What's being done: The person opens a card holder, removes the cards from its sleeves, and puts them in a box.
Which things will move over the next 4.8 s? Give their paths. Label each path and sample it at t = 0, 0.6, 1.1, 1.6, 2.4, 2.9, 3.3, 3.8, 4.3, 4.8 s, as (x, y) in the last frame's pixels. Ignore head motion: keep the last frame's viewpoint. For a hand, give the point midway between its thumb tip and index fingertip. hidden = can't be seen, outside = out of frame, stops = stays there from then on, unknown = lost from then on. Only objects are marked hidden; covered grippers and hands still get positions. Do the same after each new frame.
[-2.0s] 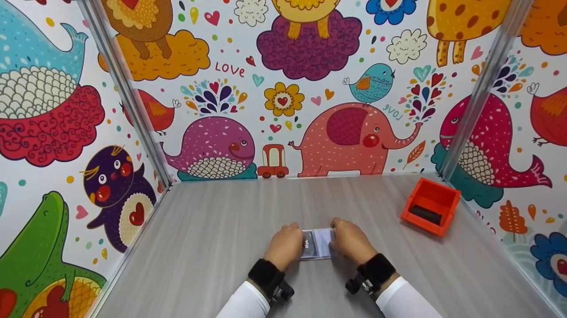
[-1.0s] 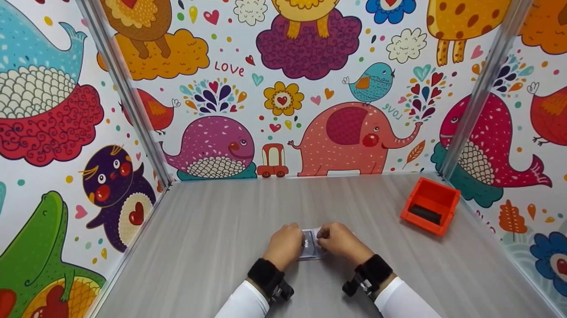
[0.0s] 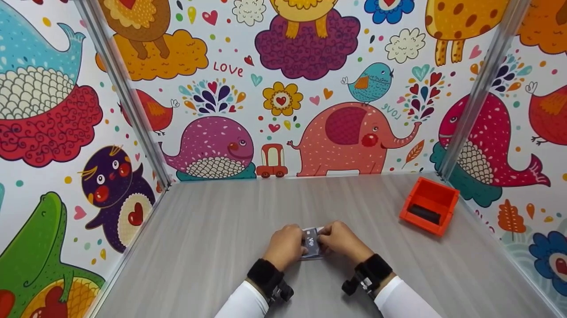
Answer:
black VIP card: (311, 243) (311, 240) (310, 239) (317, 234) (350, 211) (379, 198) (404, 195) (423, 199) (422, 207) (417, 210)
right hand: (318, 245) (317, 240) (311, 240) (322, 237) (354, 212) (383, 199) (406, 198) (427, 203) (430, 212) (426, 221)

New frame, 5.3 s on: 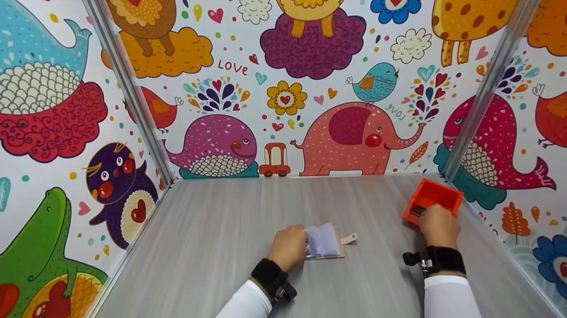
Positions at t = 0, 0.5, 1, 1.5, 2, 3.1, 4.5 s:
right hand: (425, 226) (420, 228) (408, 212) (377, 207) (354, 215) (329, 237) (318, 244)

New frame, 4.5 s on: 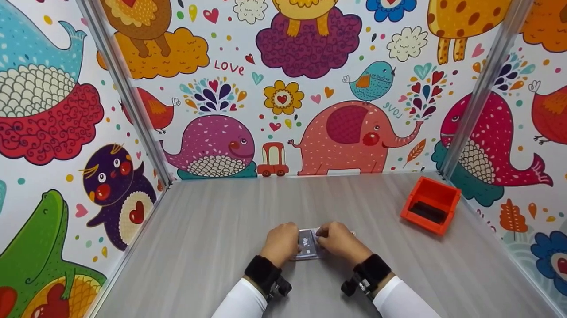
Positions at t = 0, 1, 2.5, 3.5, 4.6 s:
black VIP card: (307, 243) (310, 242) (313, 238) (370, 202) (428, 202)
right hand: (317, 243) (317, 242) (317, 241) (374, 205) (435, 208)

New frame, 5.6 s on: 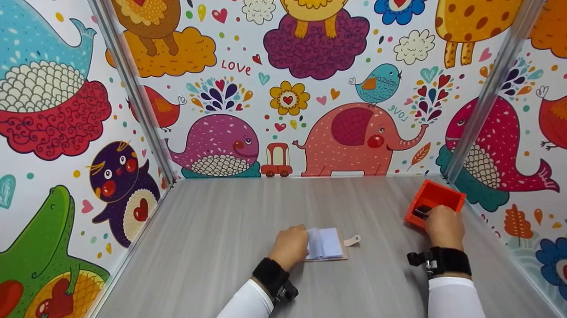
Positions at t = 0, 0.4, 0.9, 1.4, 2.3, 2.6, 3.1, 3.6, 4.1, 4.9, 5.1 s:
right hand: (433, 224) (431, 227) (424, 232) (422, 229) (378, 217) (366, 219) (334, 234) (319, 248) (319, 252) (325, 243) (329, 238)

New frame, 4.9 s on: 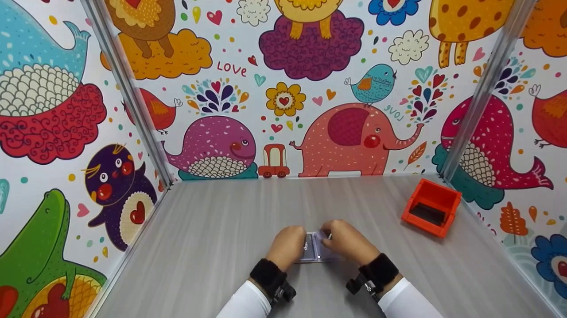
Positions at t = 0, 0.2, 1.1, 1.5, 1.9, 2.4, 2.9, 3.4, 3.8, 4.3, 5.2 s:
black VIP card: (309, 246) (309, 246) (309, 246) (308, 247) (313, 245) (315, 245) (316, 244) (317, 242) (316, 241) (315, 239) (354, 205)
left hand: (299, 247) (299, 247) (300, 251) (298, 246) (300, 248) (308, 255) stops
right hand: (323, 243) (326, 238) (329, 248) (319, 246) (319, 243) (320, 243) (321, 243) (320, 241) (320, 240) (318, 243) (358, 208)

